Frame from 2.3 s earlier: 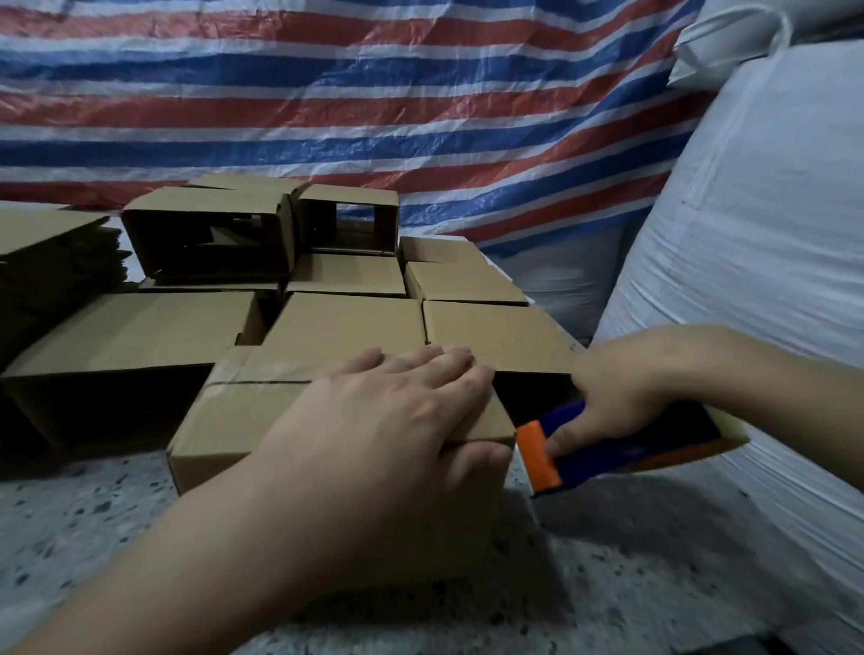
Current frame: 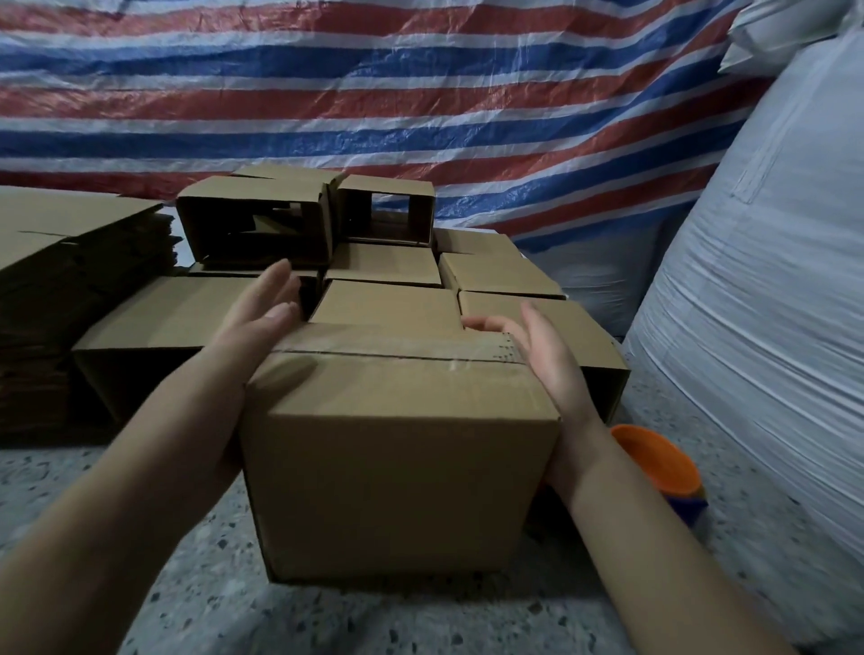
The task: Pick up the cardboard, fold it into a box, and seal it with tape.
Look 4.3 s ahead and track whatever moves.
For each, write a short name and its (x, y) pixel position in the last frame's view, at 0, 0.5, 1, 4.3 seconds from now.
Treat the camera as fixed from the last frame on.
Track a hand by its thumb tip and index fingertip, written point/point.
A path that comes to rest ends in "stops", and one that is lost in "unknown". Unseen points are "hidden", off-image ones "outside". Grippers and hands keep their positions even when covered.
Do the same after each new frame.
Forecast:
brown cardboard box: (398, 452) (402, 452) (419, 207) hidden
brown cardboard box: (54, 223) (54, 223) (54, 223) (370, 135)
left hand: (276, 313)/(297, 264) (219, 339)/(250, 316) (306, 156)/(310, 163) outside
right hand: (519, 304)/(462, 334) (598, 349)/(526, 341) (546, 107)/(509, 188) outside/(527, 31)

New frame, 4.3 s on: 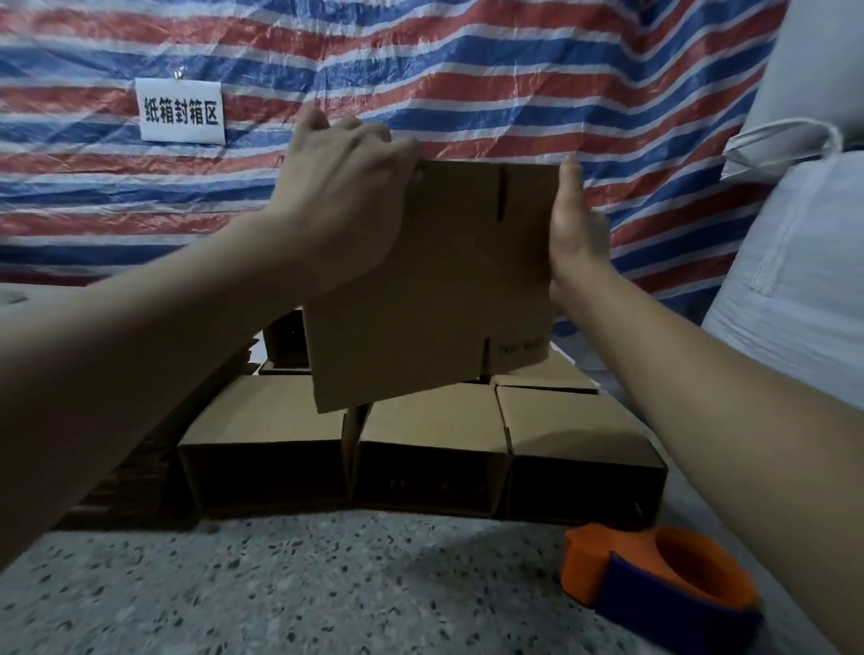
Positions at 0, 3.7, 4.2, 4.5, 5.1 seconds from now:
brown cardboard box: (432, 284) hidden (460, 519) (462, 522) (457, 531)

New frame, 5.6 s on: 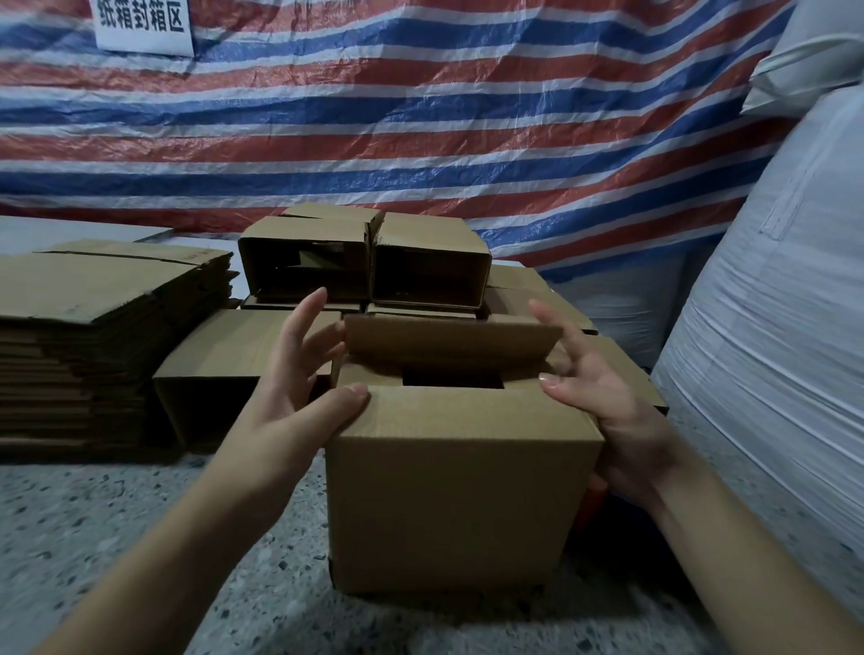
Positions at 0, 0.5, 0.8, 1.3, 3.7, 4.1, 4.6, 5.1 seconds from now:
orange and blue tape dispenser: (635, 527) (635, 527) (635, 527) (635, 527) hidden hidden hidden (508, 327)
left hand: (365, 394)/(334, 283) (369, 381)/(393, 381) (501, 391)/(496, 326) (515, 441)/(514, 348) (359, 297)/(374, 314) (297, 318)/(294, 349) (315, 387)/(300, 437) (346, 403)/(362, 452)
right hand: (531, 377)/(519, 307) (542, 368)/(522, 392) (542, 369)/(521, 393) (569, 375)/(569, 396) unknown

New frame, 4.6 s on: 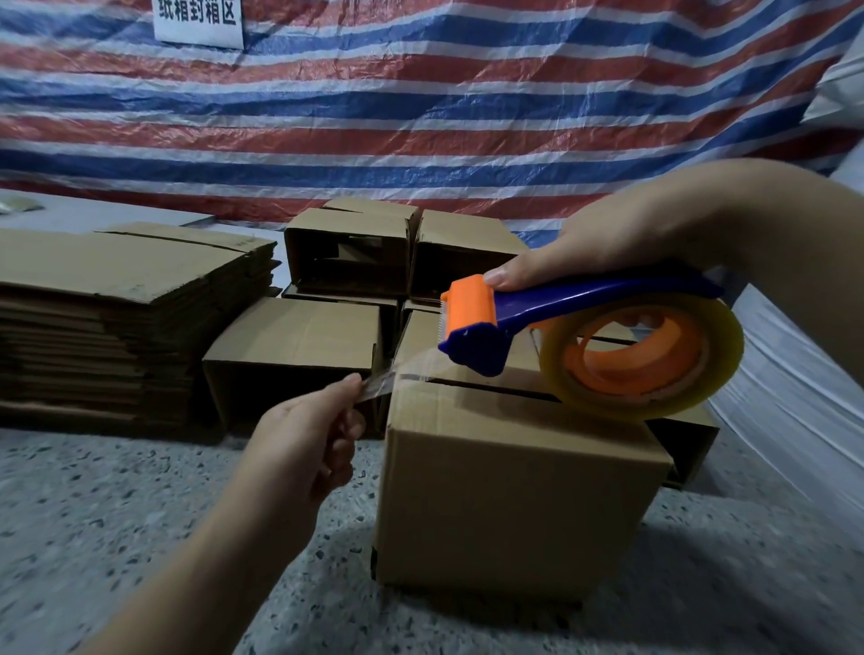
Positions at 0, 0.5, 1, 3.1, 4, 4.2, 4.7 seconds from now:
orange and blue tape dispenser: hidden (600, 334) (605, 329) outside (719, 503) (753, 531) (753, 531)
left hand: (362, 380)/(349, 429) (397, 399)/(405, 449) (333, 361)/(365, 397) (679, 478)/(646, 362) (675, 476)/(639, 359) (673, 475)/(640, 361) (665, 477)/(610, 355)

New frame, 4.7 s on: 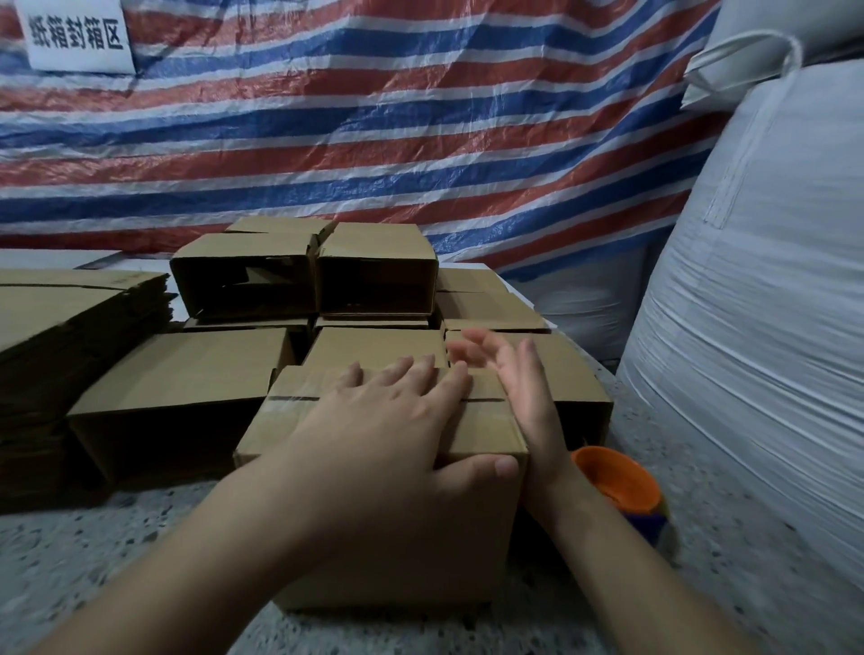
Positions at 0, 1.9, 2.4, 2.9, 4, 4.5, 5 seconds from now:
brown cardboard box: (391, 486) (419, 309) (511, 187) (483, 231) (454, 239) stops
left hand: (511, 465)/(480, 351) (344, 299)/(296, 185) (451, 170)/(459, 139) (466, 226)/(447, 210) (416, 160)/(403, 188) (180, 262)/(168, 286) (93, 336)/(69, 326)
right hand: (522, 332)/(458, 334) (557, 252)/(511, 285) (563, 157)/(547, 169) (517, 215)/(506, 219) (484, 177)/(487, 200) (389, 240)/(388, 242) (312, 214)/(299, 267)

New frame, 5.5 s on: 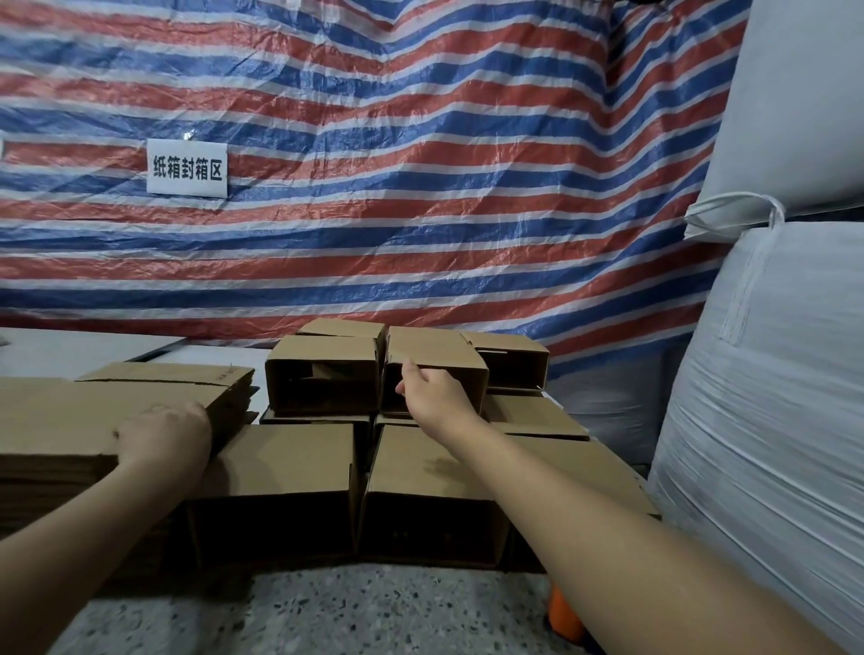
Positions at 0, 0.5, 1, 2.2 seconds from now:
flat cardboard box blank: (95, 412) (85, 389) (345, 287) (419, 523)
left hand: (181, 437)/(181, 428) (206, 345)/(191, 337) (312, 213)/(315, 203) (343, 408)/(337, 419)
right hand: (408, 355)/(395, 395) (401, 346)/(389, 384) (488, 238)/(491, 255) (537, 400)/(524, 424)

